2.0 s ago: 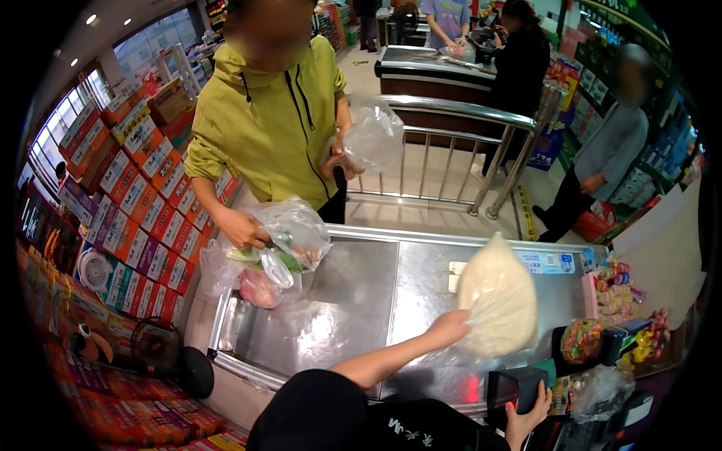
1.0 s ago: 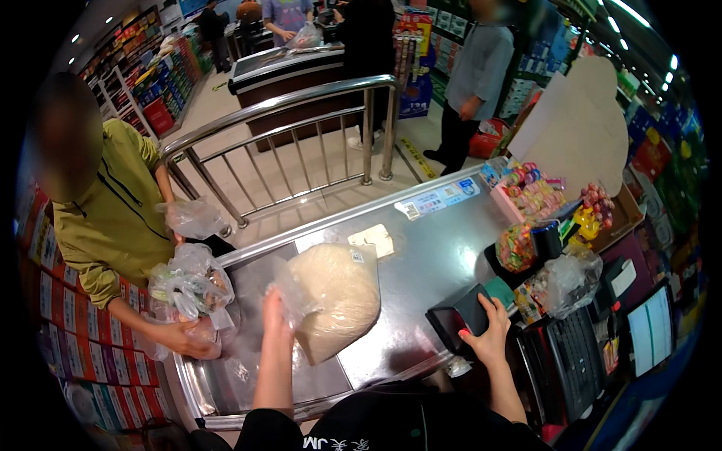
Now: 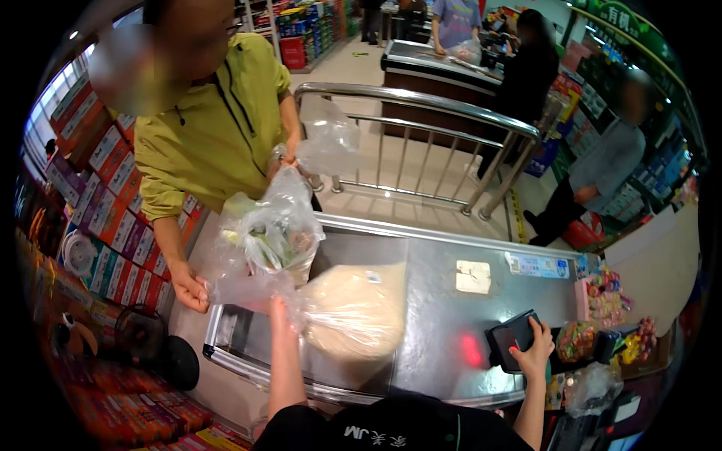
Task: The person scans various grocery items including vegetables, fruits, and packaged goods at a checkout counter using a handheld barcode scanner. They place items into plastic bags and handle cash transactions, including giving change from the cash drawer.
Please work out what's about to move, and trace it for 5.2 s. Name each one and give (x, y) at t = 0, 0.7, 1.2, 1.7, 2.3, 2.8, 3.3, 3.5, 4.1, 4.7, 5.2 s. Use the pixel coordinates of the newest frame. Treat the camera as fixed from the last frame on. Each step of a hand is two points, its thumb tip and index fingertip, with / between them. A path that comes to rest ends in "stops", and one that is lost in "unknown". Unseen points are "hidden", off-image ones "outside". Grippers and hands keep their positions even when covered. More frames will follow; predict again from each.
clear plastic bag of rice: (353, 318) (337, 326) (331, 287) (322, 272) hidden hidden hidden hidden hidden hidden hidden
black barcode scanner: (513, 341) (513, 347) (513, 347) (510, 352) (504, 362) (489, 358) (490, 362) (489, 358) (486, 354) (486, 356) (485, 350)
left hand: (286, 293)/(290, 288) (285, 278)/(288, 273) (317, 224)/(316, 222) (289, 251)/(279, 241) (522, 325)/(517, 303) (518, 344)/(514, 336) (524, 340)/(512, 334) (522, 336)/(510, 332) (519, 328)/(507, 326) stops
right hand: (512, 351)/(533, 319) (510, 355)/(534, 327) (511, 355)/(535, 327) (506, 355)/(529, 331) (496, 385)/(514, 367) outside outside outside outside outside outside

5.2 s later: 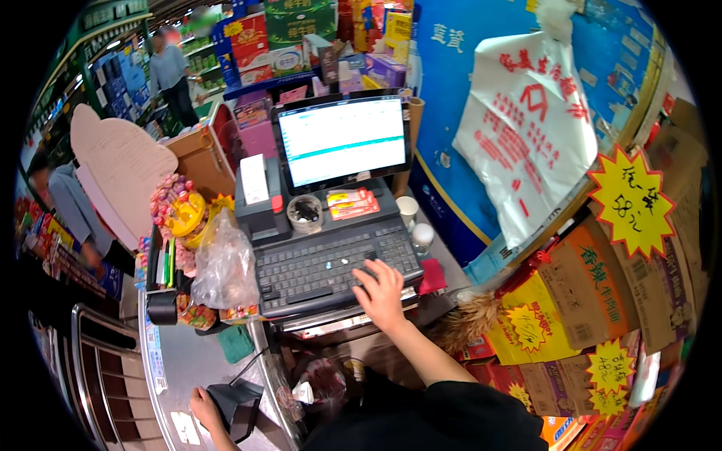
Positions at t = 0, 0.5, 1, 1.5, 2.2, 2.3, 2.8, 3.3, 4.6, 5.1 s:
black barcode scanner: (235, 408) (233, 405) (232, 407) (234, 405) (234, 407) (229, 410) (234, 397) (233, 401) (228, 417) (229, 422)
left hand: (199, 387)/(202, 396) (197, 386)/(200, 395) (197, 388)/(201, 397) (197, 387)/(200, 395) (190, 388)/(195, 392) (181, 394)/(185, 392) (218, 405)/(213, 395) (218, 411)/(213, 404) unknown
right hand: (358, 289)/(359, 274) (388, 263)/(397, 248) (396, 281)/(402, 270) (408, 274)/(416, 259) (251, 375)/(239, 365) (234, 405)/(219, 398) (225, 423)/(216, 420) (228, 420)/(222, 418) (215, 422)/(206, 418) (216, 417)/(208, 415)

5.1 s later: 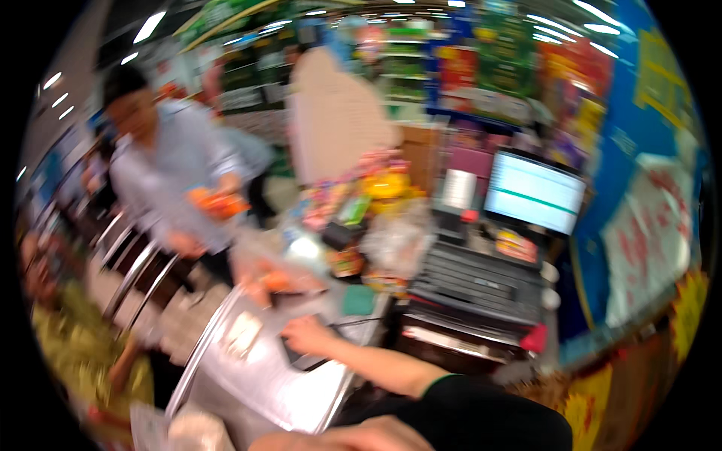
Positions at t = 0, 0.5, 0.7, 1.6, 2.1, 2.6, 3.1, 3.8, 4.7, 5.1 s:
black barcode scanner: (305, 347) (320, 339) (320, 339) (321, 336) (313, 336) (307, 337) (322, 341) (318, 338) stops
pink 100-yuan banknote: hidden hidden hidden hidden hidden (253, 376) (311, 392) (289, 369) (358, 328) (379, 357)
left hand: outside (322, 316)/(318, 314) (330, 324)/(322, 315) (330, 325)/(322, 312) (325, 330)/(320, 318) (322, 331)/(317, 319) (317, 392)/(308, 389) (295, 371)/(293, 377) (356, 331)/(354, 330) (372, 350)/(372, 349)
right hand: (298, 336)/(292, 330) (309, 332)/(302, 323) (307, 332)/(300, 323) (311, 331)/(303, 322) (304, 336)/(297, 328) (303, 336)/(303, 334) (306, 329)/(296, 322) (303, 353)/(296, 339) (369, 328)/(374, 315) (398, 344)/(396, 340)

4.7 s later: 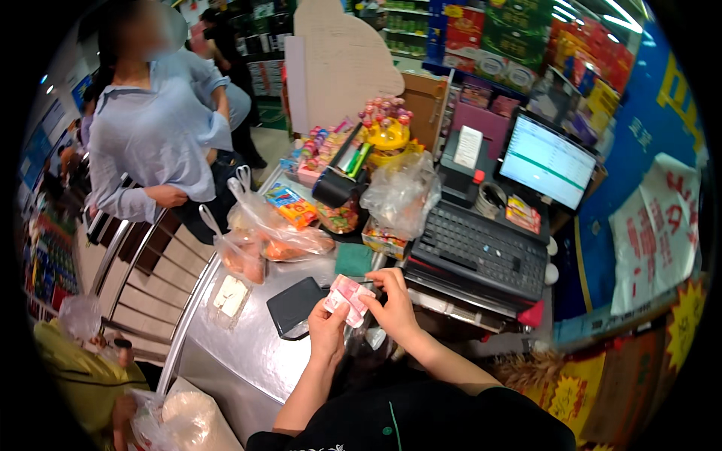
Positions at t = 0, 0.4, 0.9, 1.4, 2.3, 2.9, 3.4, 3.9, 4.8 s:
pink 100-yuan banknote: (349, 299) (373, 332) (415, 337) (454, 271) (417, 233) (428, 254) (422, 267) (438, 290) (440, 325)
small black UV flashlight: (493, 197) (493, 197) (493, 197) (493, 197) (495, 219) (441, 303) (490, 233) (500, 200) (498, 198)
left hand: (347, 303)/(345, 301) (366, 324)/(365, 323) (400, 331)/(391, 326) (453, 292)/(451, 264) (421, 267)/(412, 229) (421, 290)/(426, 248) (420, 295)/(419, 261) (435, 308)/(435, 291) (431, 338)/(435, 323)
right hand: (361, 299)/(366, 284) (394, 316)/(392, 311) (426, 309)/(428, 288) (454, 274)/(451, 273) (504, 231)/(496, 221) (461, 333)/(448, 322) (503, 247)/(496, 241) (509, 212)/(504, 204) (509, 292)/(521, 281)

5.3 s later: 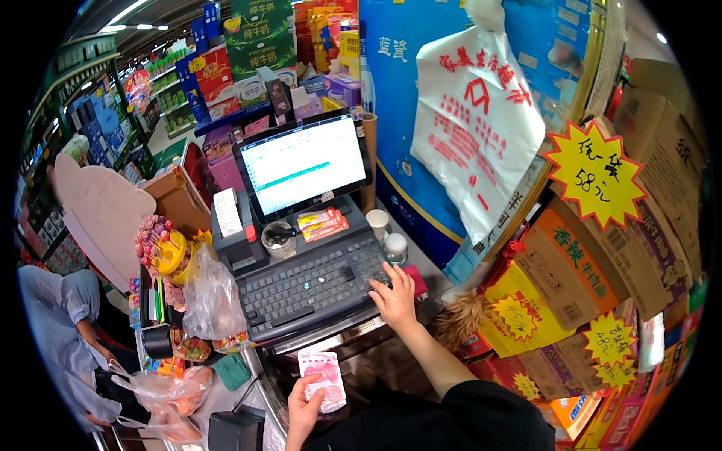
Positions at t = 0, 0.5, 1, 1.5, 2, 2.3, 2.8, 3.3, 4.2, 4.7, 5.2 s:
pink 100-yuan banknote: (323, 380) (317, 373) (316, 386) (336, 372) (287, 357) (286, 348) (289, 356) stops
black cash drawer: (333, 336) (333, 336) (333, 336) (355, 363) stops
green 50-yuan banknote: hidden hidden hidden hidden hidden (317, 347) (317, 347) (317, 347) (318, 351) (321, 367) (331, 393)
left hand: (324, 392)/(319, 377) (320, 384)/(314, 371) (326, 395)/(312, 378) (297, 361)/(292, 353) (274, 347)/(275, 347) (278, 364)/(282, 363) (298, 371)/(298, 369) (297, 368)/(299, 368) (291, 350)/(290, 344) (317, 369)/(316, 364) (326, 385)/(326, 377)
right hand: (372, 294)/(374, 282) (389, 286)/(392, 270) (331, 382)/(320, 377) (352, 379)/(340, 369) (297, 350)/(290, 348) (296, 361)/(299, 360) (415, 270)/(413, 257) (392, 318)/(397, 318) (327, 353)/(315, 343) (343, 338)/(340, 334) (397, 314)/(398, 312)

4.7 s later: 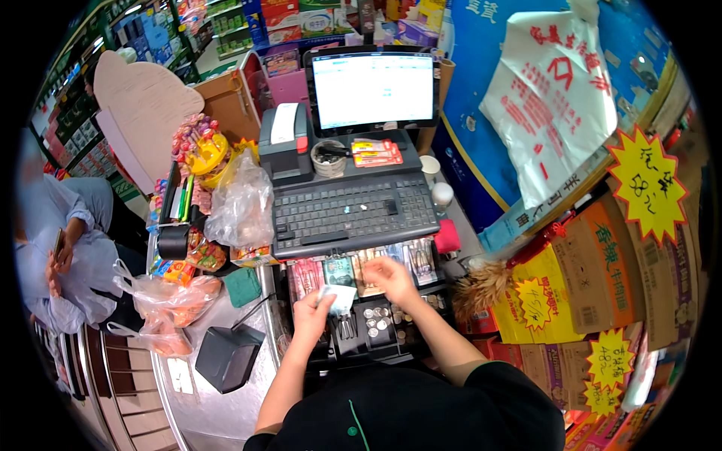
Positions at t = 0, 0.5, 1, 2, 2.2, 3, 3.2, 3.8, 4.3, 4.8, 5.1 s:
green 50-yuan banknote: (337, 299) (338, 329) (334, 335) (353, 335) stops
small bunch of coins: hidden hidden (382, 312) (385, 301) (364, 316) (339, 340) stops
left hand: (332, 300)/(332, 295) (335, 320)/(337, 311) (330, 324)/(334, 317) (347, 330)/(350, 316) (344, 327)/(350, 314) stops
right hand: (368, 273)/(366, 269) (424, 264)/(425, 263) (384, 319)/(386, 310) (381, 313)/(385, 309) (361, 324)/(368, 317) (370, 322)/(374, 311) (375, 327)/(376, 319) (422, 295)/(425, 295) (438, 292)/(438, 291) (435, 311)/(428, 316) (411, 348)/(415, 338)

